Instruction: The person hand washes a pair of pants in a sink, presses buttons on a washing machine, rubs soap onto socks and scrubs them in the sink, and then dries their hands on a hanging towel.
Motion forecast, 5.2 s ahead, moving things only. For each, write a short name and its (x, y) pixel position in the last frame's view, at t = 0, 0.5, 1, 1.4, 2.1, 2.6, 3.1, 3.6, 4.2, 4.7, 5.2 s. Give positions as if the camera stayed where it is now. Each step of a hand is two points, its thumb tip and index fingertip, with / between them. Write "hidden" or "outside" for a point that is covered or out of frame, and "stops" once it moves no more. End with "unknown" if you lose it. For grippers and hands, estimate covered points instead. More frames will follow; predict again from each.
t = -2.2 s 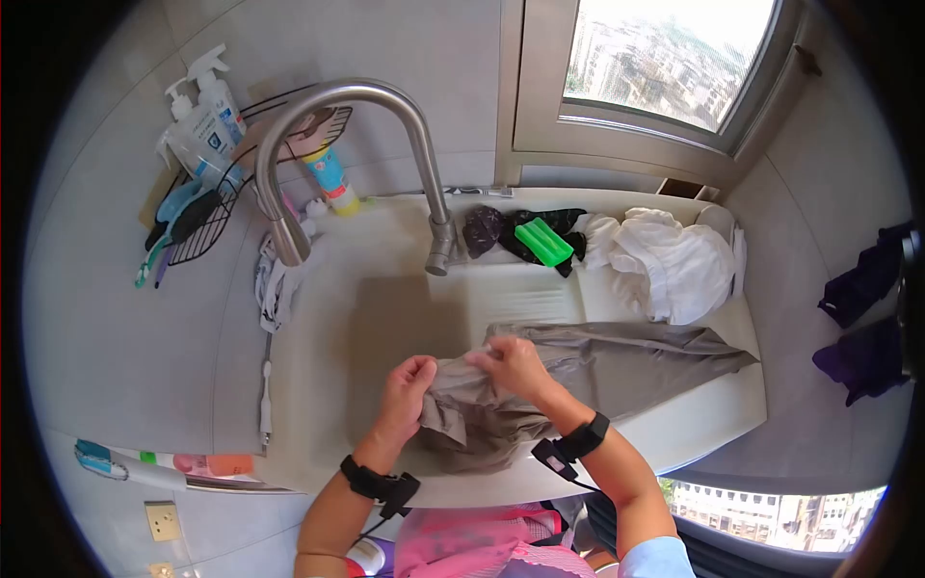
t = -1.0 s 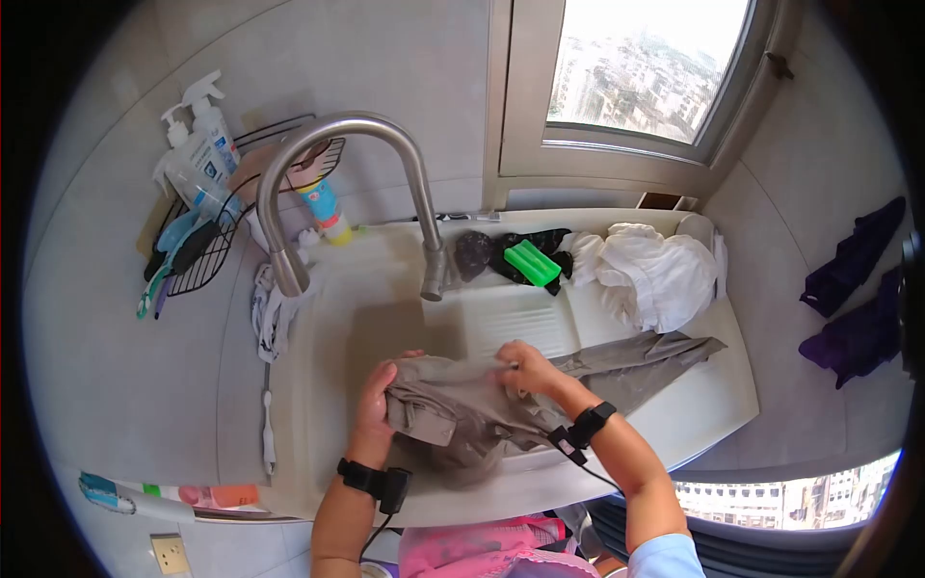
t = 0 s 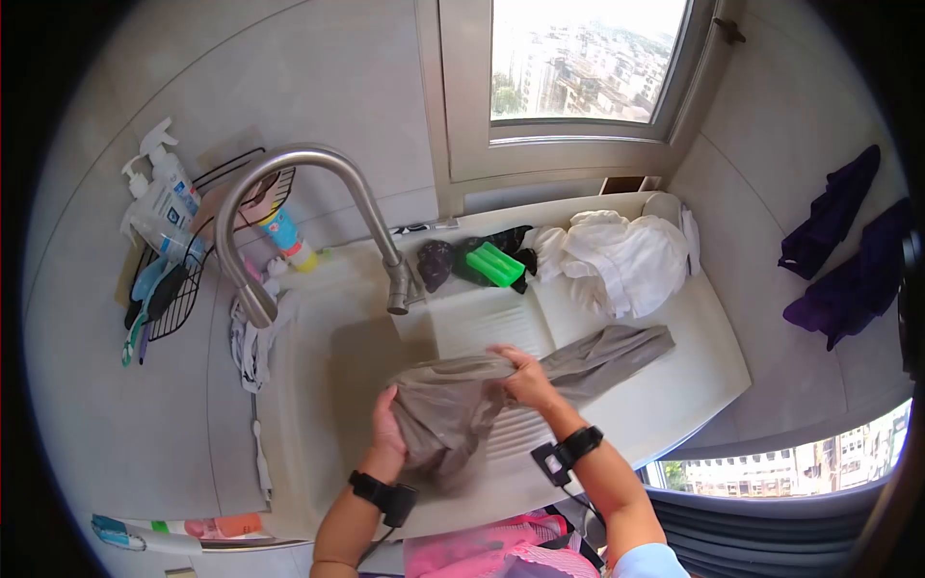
grey-brown pants: (477, 393) (503, 399) (455, 398) (501, 397) (454, 418) (440, 417) (435, 411) (446, 420) (462, 425) stops
left hand: (400, 386)/(413, 377) (424, 376)/(437, 383) (395, 388)/(415, 377) (440, 377)/(454, 382) (433, 394)/(446, 390) (416, 386)/(429, 376) (391, 366)/(413, 371) (449, 398)/(444, 388) (464, 391)/(467, 376) (459, 389)/(459, 378) (440, 379)/(444, 391)
right hand: (486, 379)/(486, 351) (418, 415)/(424, 402) (465, 378)/(469, 370) (432, 375)/(443, 382) (428, 371)/(441, 368) (406, 405)/(412, 394) (479, 373)/(481, 363) (478, 352)/(482, 358) (484, 389)/(481, 368) (491, 380)/(478, 372) (505, 348)/(497, 358)

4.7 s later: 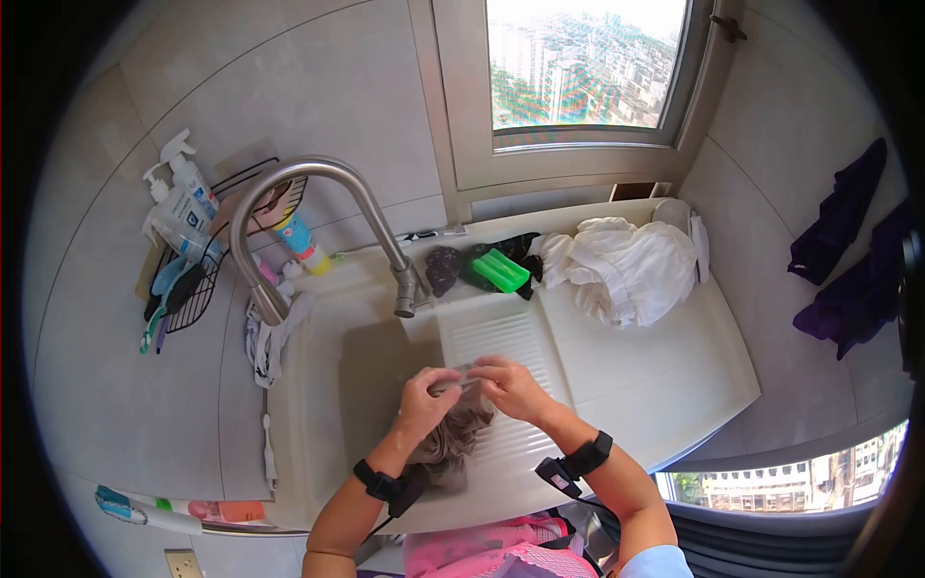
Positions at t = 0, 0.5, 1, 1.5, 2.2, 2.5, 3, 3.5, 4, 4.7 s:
grey-brown pants: (455, 423) (451, 417) (424, 432) (423, 418) (349, 378) (340, 375) (519, 348) (519, 381) (525, 383) (493, 372)
left hand: (454, 389)/(455, 378) (434, 378)/(438, 389) (450, 378)/(462, 378) (448, 441)/(442, 444) (269, 354)/(303, 329) (238, 356)/(266, 324) (479, 391)/(467, 375) (427, 463)/(418, 466) (463, 422)/(465, 399) (457, 404)/(442, 409)
right hand: (486, 381)/(473, 373) (500, 350)/(493, 360) (434, 389)/(448, 395) (457, 419)/(459, 404) (416, 414)/(401, 388) (429, 375)/(420, 355) (618, 296)/(606, 283) (590, 412)/(590, 380) (574, 313)/(579, 305) (491, 271)/(492, 230)

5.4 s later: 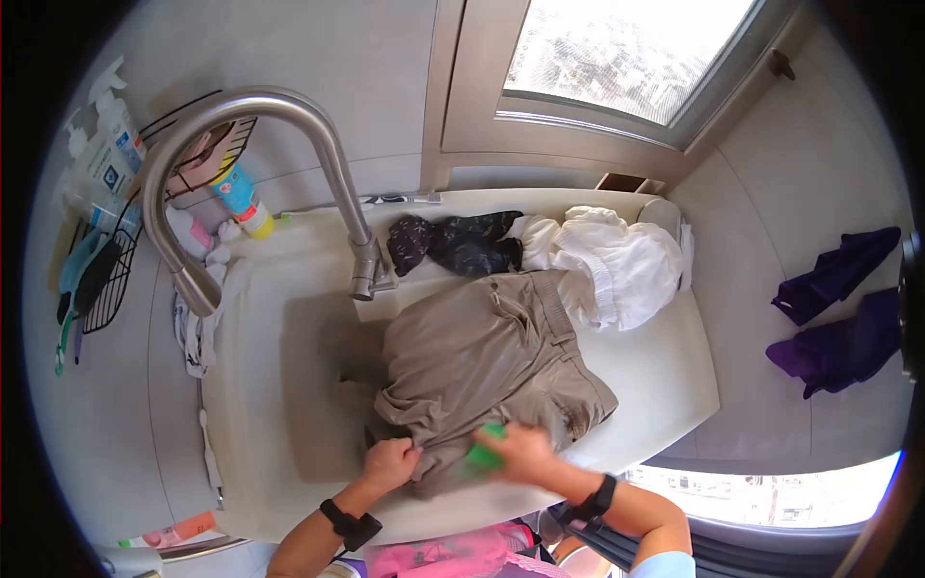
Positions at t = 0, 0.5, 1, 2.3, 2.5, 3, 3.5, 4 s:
grey-brown pants: (484, 368) (461, 383) (478, 393) (415, 410) (388, 391) (328, 377) (330, 381) (325, 395)
green soap bar: (487, 448) (463, 243) (473, 246) stops
left hand: (421, 452)/(407, 455) (430, 445)/(422, 431) (426, 369)/(450, 370) (489, 486)/(494, 458) (367, 446)/(370, 440) (324, 411)/(301, 383) (335, 415)/(326, 401) (320, 383)/(302, 351)
right hand: (497, 469)/(481, 432) (478, 261)/(473, 220) (493, 402)/(501, 367) (473, 368)/(451, 358) (461, 362)/(451, 353) (350, 401)/(342, 361) (341, 370)/(337, 360) (307, 382)/(305, 365)

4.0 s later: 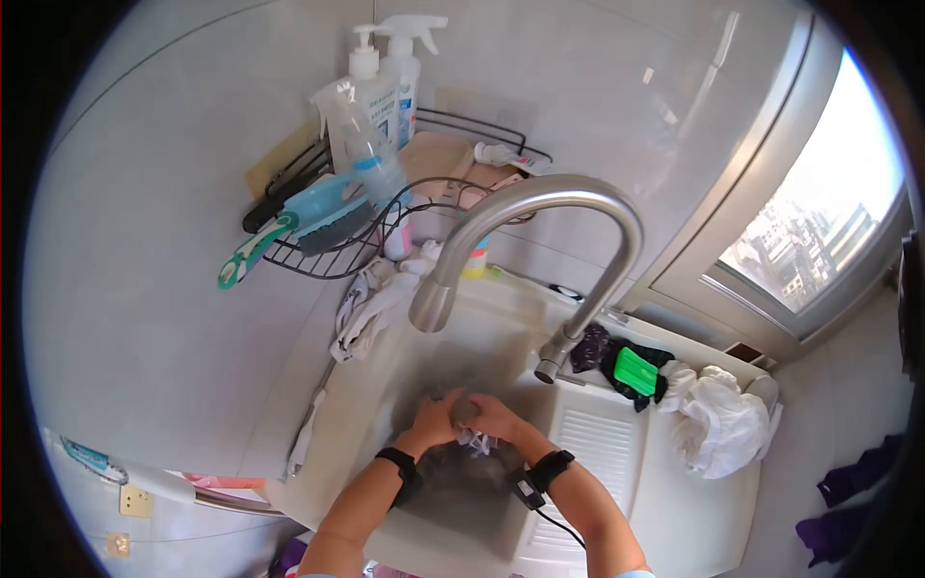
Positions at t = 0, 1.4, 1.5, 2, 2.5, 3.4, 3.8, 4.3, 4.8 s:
grey-brown pants: (467, 441) (477, 472) (480, 474) (474, 462) (482, 457) (481, 506) (479, 506) (479, 508) (480, 491)
left hand: (464, 428)/(459, 394) (487, 461)/(491, 447) (474, 469)/(478, 455) (488, 444)/(492, 438) (486, 471)/(473, 435) (509, 505)/(505, 497) (509, 527)/(511, 504) (501, 510)/(506, 488) (507, 510)/(517, 485)
right hand: (462, 424)/(462, 408) (484, 465)/(486, 460) (492, 459)/(487, 449) (467, 465)/(465, 452) (476, 442)/(471, 428) (468, 496)/(467, 475) (478, 485)/(481, 463) (491, 487)/(493, 467) (495, 486)/(504, 463)

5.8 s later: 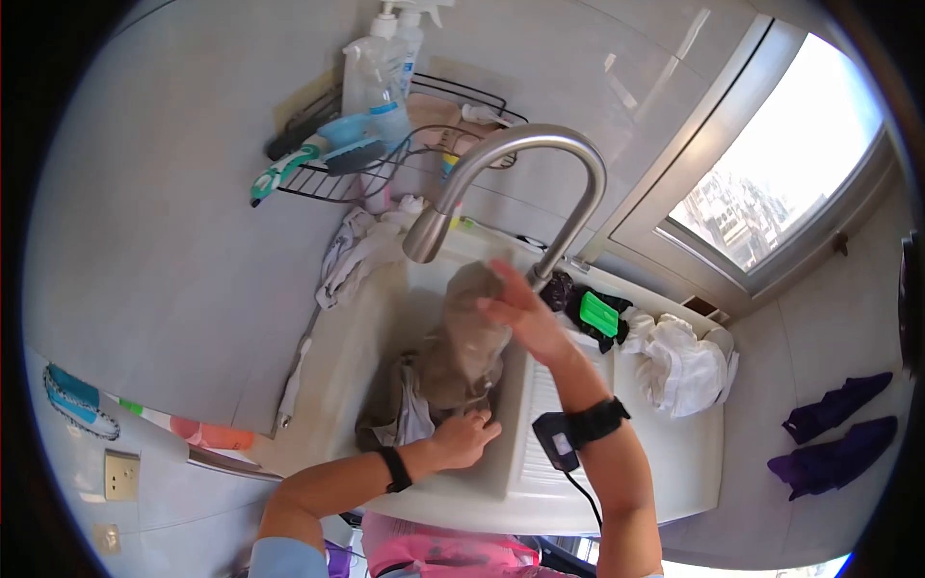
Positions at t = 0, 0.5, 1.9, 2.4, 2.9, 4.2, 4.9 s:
grey-brown pants: (441, 368) (451, 372) (465, 398) (472, 392) (450, 403) (451, 419) (474, 402)
left hand: (479, 452)/(497, 425) (448, 348)/(458, 351) (493, 354)/(497, 361) (454, 369)/(460, 369) (478, 401)/(468, 383) (478, 405)/(493, 414) (446, 375)/(466, 370)
right hand: (487, 299)/(488, 272) (457, 431)/(462, 429) (469, 397)/(480, 374) (509, 338)/(494, 345) (479, 371)/(469, 371) (445, 433)/(441, 418) (525, 397)/(528, 391)

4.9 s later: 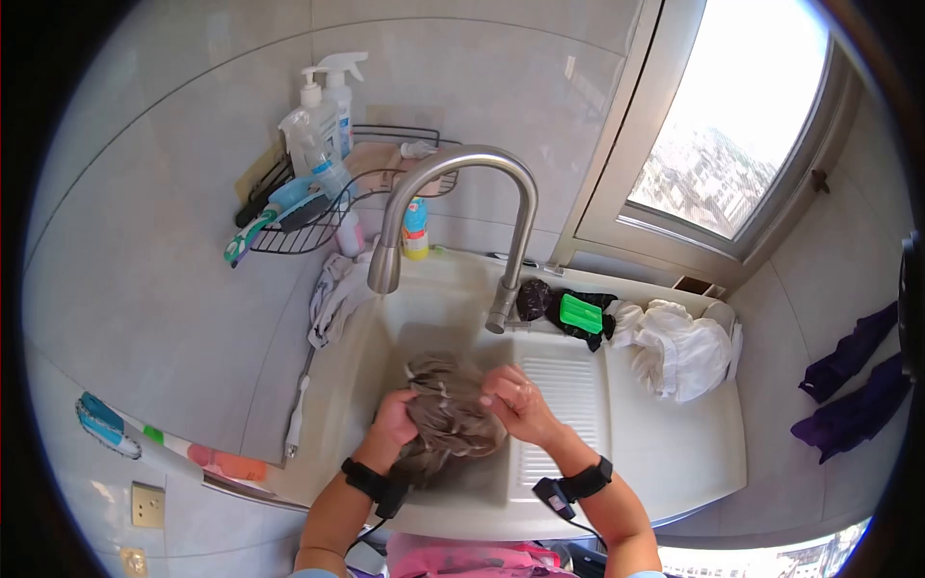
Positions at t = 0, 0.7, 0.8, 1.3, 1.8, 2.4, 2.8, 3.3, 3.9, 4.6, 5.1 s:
grey-brown pants: (445, 412) (440, 421) (440, 421) (443, 416) (458, 429) (459, 422) (454, 428) (450, 365) (466, 419) (473, 432) (495, 429)
left hand: (420, 391)/(442, 385) (438, 405)/(447, 402) (440, 407)/(446, 398) (455, 426)/(455, 409) (468, 462)/(466, 440) (483, 438)/(482, 423) (448, 404)/(454, 397) (372, 334)/(377, 331) (436, 407)/(434, 402) (447, 444)/(451, 442) (429, 432)/(427, 427)
right hand: (485, 400)/(486, 394) (451, 467)/(449, 460) (450, 456)/(446, 449) (455, 401)/(449, 395) (464, 448)/(462, 437) (476, 430)/(479, 414) (467, 428)/(463, 418) (678, 273)/(661, 268) (553, 420)/(544, 402) (530, 366)/(536, 368) (566, 378)/(570, 381)

